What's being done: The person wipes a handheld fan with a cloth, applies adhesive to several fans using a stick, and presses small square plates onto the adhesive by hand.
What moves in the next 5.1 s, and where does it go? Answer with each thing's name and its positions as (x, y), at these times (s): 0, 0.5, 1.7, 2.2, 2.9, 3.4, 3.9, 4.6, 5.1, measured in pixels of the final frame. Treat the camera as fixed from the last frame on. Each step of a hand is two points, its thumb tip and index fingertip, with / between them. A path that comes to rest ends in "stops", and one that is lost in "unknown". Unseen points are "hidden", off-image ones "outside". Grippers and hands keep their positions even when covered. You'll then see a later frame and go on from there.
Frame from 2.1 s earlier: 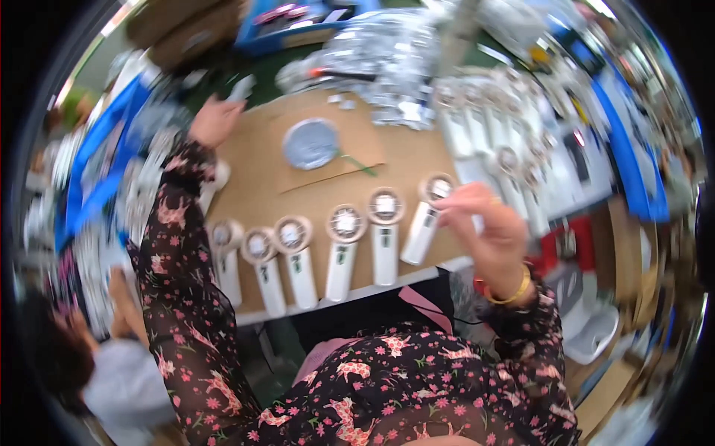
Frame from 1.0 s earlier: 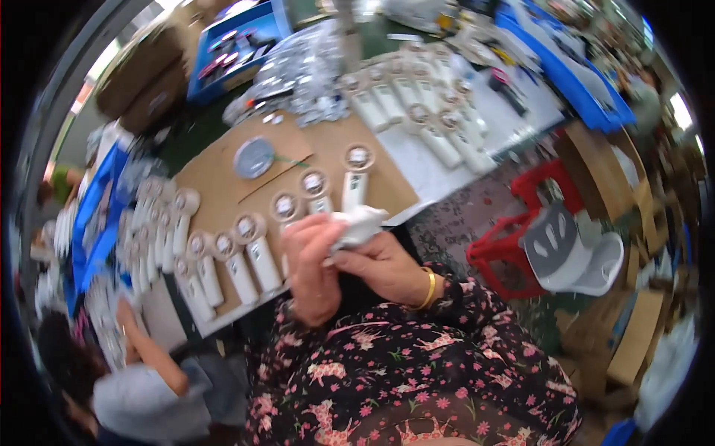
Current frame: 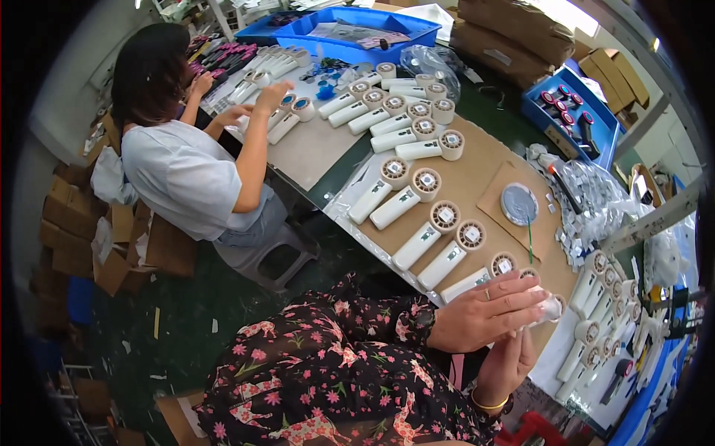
white wiping cloth: (546, 309) (508, 329) hidden (493, 130) stops
white handheld fan with beige head: (536, 313) (536, 313) (536, 313) (535, 317) (511, 303) (506, 299) stops
white handheld fan with beige head: (525, 278) (525, 278) (525, 278) (525, 278) (493, 284) (492, 278) stops
white handheld fan with beige head: (479, 279) (479, 279) (479, 279) (479, 279) (466, 270) stops
left hand: (514, 326)/(530, 311) (503, 332)/(508, 321) (523, 152)/(531, 124) (464, 341)/(499, 328) (455, 316)/(490, 300) (474, 290)/(503, 260) (470, 311)/(487, 300) (466, 316)/(482, 307) (463, 315)/(481, 307)
right hand: (507, 332)/(515, 313) (500, 337)/(491, 338) (526, 340)/(531, 338) (517, 319)/(552, 313) (480, 319)/(516, 297) (534, 302)/(539, 295) (531, 253)/(536, 253) (549, 240)/(550, 241) (544, 241)/(544, 246)

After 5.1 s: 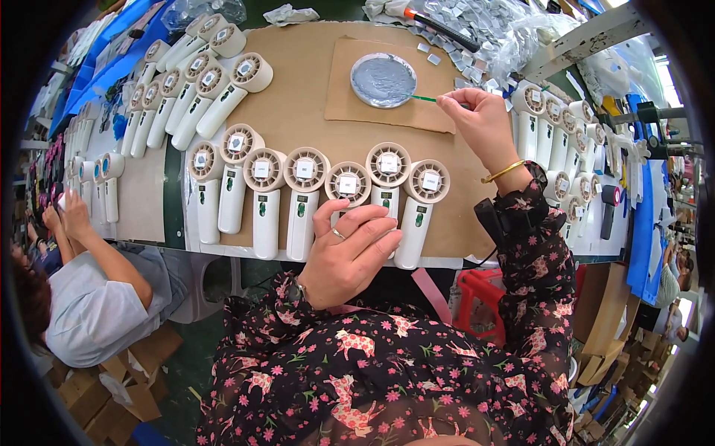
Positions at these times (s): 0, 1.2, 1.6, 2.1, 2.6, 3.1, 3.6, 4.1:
thin green applicator stick: (421, 97) (430, 73) (461, 78) (477, 179) (455, 184) (450, 195) (447, 197) (457, 195)
left hand: (381, 249)/(395, 233) (385, 238)/(397, 228) (384, 236)/(392, 225) (382, 235)/(392, 226) (387, 242)/(399, 233) (399, 252)/(412, 238) stops
right hand: (439, 99)/(442, 103) (457, 86)/(453, 90) (494, 99)/(482, 101) (512, 197)/(496, 196) (483, 196)/(475, 197) (475, 220)/(474, 207) (473, 237)/(465, 220) (477, 221)/(480, 209)

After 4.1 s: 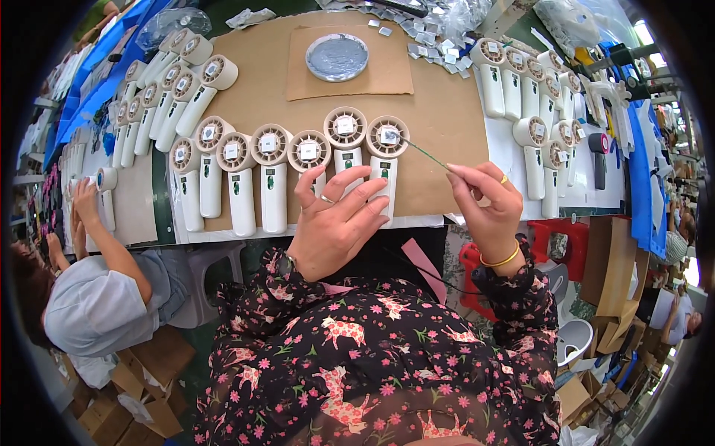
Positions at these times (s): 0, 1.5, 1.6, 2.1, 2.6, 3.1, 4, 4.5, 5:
thin green applicator stick: (422, 151) (385, 67) (384, 69) (376, 68) (375, 43) (378, 34) (378, 63) (382, 59) (393, 48)
left hand: (378, 220)/(384, 203) (356, 213)/(357, 199) stops
right hand: (452, 179)/(453, 166) (407, 61)/(408, 66) (406, 64)/(407, 71) (397, 65)/(400, 73) (404, 47)/(413, 56) (415, 38)/(414, 45) (400, 61)/(399, 65) (407, 58)/(405, 64) (439, 63)/(430, 67)

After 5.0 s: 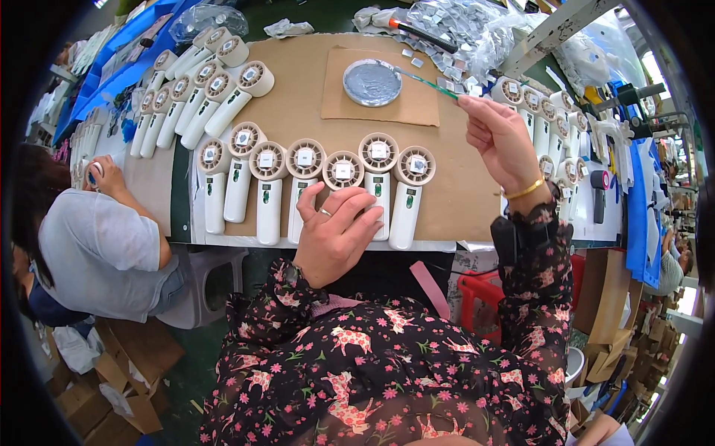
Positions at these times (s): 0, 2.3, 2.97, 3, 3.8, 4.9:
thin green applicator stick: (425, 81) (426, 173) (475, 103) (467, 98) (451, 59) (426, 88)
right hand: (464, 99)/(455, 103) (442, 192)/(442, 178) (495, 113)/(487, 106) (490, 108)/(482, 101) (479, 93)/(467, 73) (451, 89)/(450, 90)

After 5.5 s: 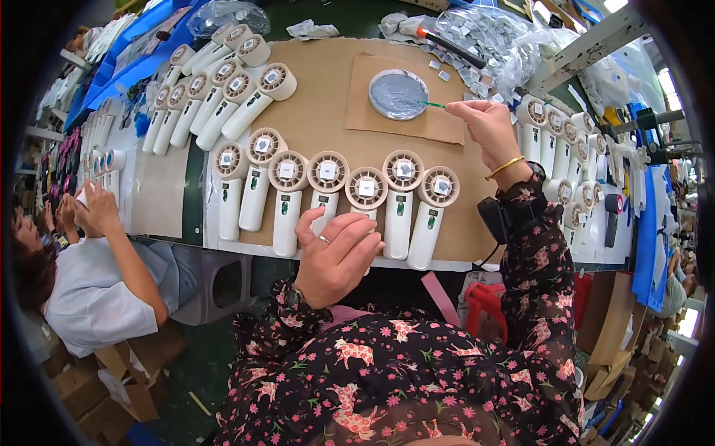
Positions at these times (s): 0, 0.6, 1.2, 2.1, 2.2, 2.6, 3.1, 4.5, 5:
thin green applicator stick: (429, 104) (418, 100) (427, 80) (443, 99) (445, 121) (417, 173) (398, 186) (395, 203) (400, 195)
right hand: (447, 103)/(448, 107) (439, 101)/(439, 108) (452, 90)/(452, 97) (487, 117)/(475, 121) (485, 135)/(472, 137) (457, 183)/(447, 182) (431, 202)/(431, 192) (434, 234)/(422, 222) (433, 218)/(432, 207)

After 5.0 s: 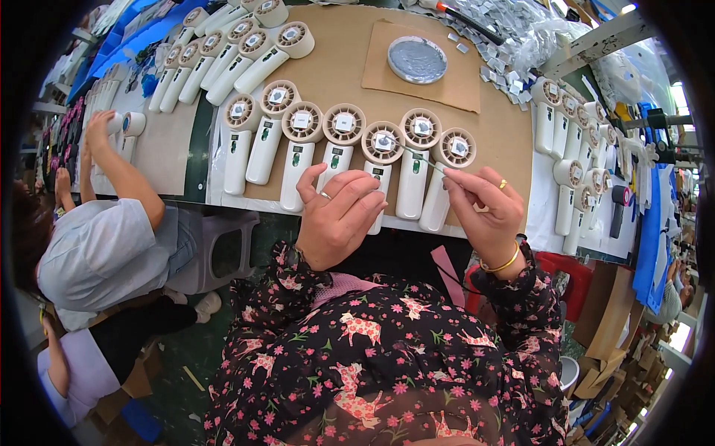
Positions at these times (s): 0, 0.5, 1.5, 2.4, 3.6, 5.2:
thin green applicator stick: (416, 155) (426, 146) (447, 81) (449, 54) (397, 92) (382, 123)
left hand: (376, 204)/(380, 196) (377, 204)/(381, 196) (346, 195)/(346, 181) (346, 190)/(347, 180) (348, 187)/(347, 176) (354, 190)/(352, 181)
right hand: (449, 182)/(449, 168) (461, 167)/(458, 154) (469, 82)/(468, 87) (479, 67)/(479, 72) (449, 100)/(440, 106) (420, 130)/(418, 127)

